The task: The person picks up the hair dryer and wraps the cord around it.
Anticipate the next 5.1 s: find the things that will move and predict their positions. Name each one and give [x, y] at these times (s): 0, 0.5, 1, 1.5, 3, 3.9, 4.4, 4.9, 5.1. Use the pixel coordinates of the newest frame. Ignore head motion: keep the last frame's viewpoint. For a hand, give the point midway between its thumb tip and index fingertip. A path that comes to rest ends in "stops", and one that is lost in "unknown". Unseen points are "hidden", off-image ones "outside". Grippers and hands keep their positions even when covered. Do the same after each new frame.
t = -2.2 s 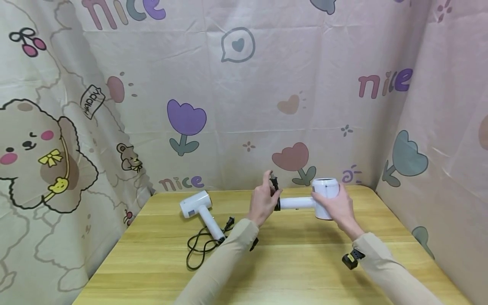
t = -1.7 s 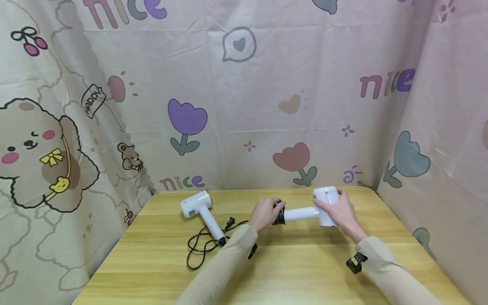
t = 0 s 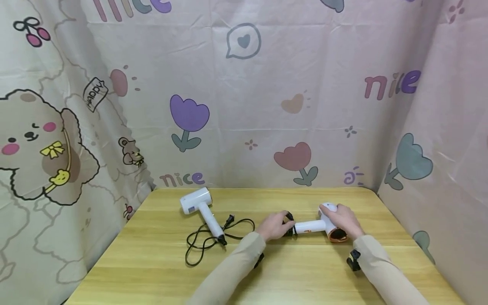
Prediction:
white hair dryer with black cord: [319, 225] [307, 227] [324, 227] stops
white hair dryer with black cord: [204, 209] [204, 209] [204, 209] [204, 209] [205, 210] [209, 215] [210, 216] [219, 194] [223, 192]
left hand: [289, 222] [283, 220] [274, 230] [256, 224] [187, 202] [188, 208] [192, 211] [199, 189] [202, 187]
right hand: [326, 211] [300, 209] [292, 213] [286, 215] [264, 222] [263, 222] [262, 221] [259, 201] [257, 200]

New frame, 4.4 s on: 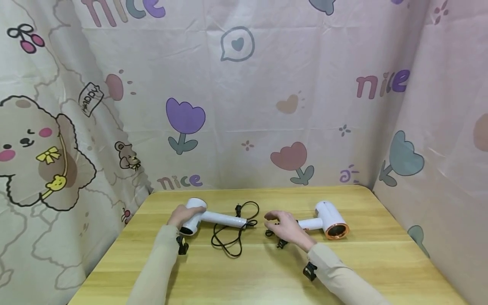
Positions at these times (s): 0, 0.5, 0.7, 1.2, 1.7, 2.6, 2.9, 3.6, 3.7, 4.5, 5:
white hair dryer with black cord: [208, 217] [216, 195] [220, 193] [223, 189] [230, 193] [232, 202] [233, 203] [231, 194] stops
left hand: [190, 213] [197, 191] [199, 189] [199, 187] [211, 188] [214, 192] [215, 194] [211, 191] stops
right hand: [260, 221] [256, 201] [255, 200] [258, 190] [269, 190] [263, 205] [262, 206] [264, 183] [268, 178] [269, 190] [265, 191]

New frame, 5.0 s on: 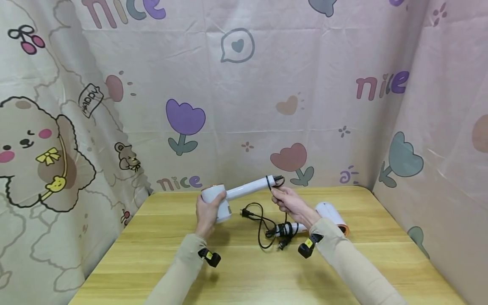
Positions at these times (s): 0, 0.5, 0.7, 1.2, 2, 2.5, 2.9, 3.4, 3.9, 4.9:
white hair dryer with black cord: [231, 193] [229, 196] [231, 201] [234, 204] [228, 191] [221, 186] [224, 186] [238, 197] [239, 199] [225, 185]
left hand: [211, 192] [212, 193] [214, 196] [217, 198] [205, 190] [201, 188] [206, 189] [221, 194] [220, 195] [203, 187]
right hand: [265, 192] [268, 197] [271, 199] [271, 198] [265, 184] [263, 184] [271, 187] [285, 183] [278, 176] [266, 183]

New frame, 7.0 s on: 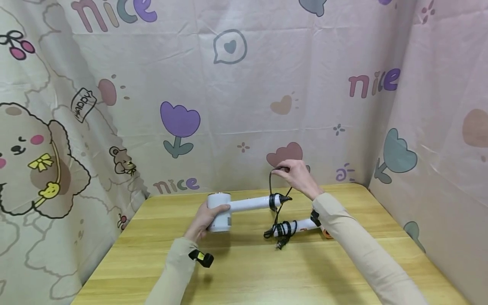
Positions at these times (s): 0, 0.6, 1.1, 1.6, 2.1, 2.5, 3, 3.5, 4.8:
white hair dryer with black cord: [235, 206] [221, 203] [200, 196] [192, 180] [186, 174] [191, 179] [196, 198] [188, 190] [190, 175]
left hand: [219, 203] [200, 202] [175, 196] [166, 182] [163, 178] [175, 180] [178, 195] [163, 186] [163, 177]
right hand: [269, 173] [255, 185] [237, 186] [231, 176] [233, 177] [240, 180] [238, 172] [225, 166] [230, 168]

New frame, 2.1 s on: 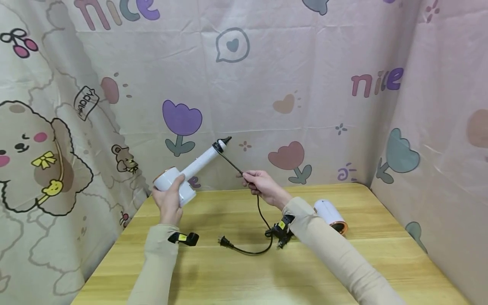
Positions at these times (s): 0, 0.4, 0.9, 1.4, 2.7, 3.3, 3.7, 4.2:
white hair dryer with black cord: [188, 173] [193, 178] [198, 197] [190, 189] [192, 174] [200, 179] [213, 181] [230, 192]
left hand: [165, 177] [177, 179] [180, 193] [165, 184] [165, 176] [181, 184] [197, 187] [217, 196]
right hand: [235, 176] [241, 179] [240, 171] [227, 165] [232, 167] [252, 171] [260, 181] [271, 174]

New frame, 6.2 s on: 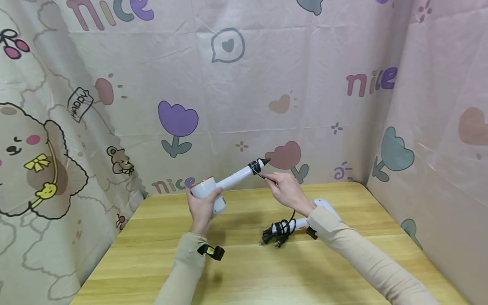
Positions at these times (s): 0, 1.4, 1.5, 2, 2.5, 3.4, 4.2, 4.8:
white hair dryer with black cord: [222, 186] [233, 197] [234, 199] [234, 201] [226, 191] [223, 187] [226, 189] [235, 200]
left hand: [202, 187] [217, 196] [217, 196] [215, 196] [203, 190] [204, 190] [209, 193] [220, 200]
right hand: [259, 179] [273, 177] [272, 178] [262, 179] [257, 179] [261, 195] [276, 198] [282, 189]

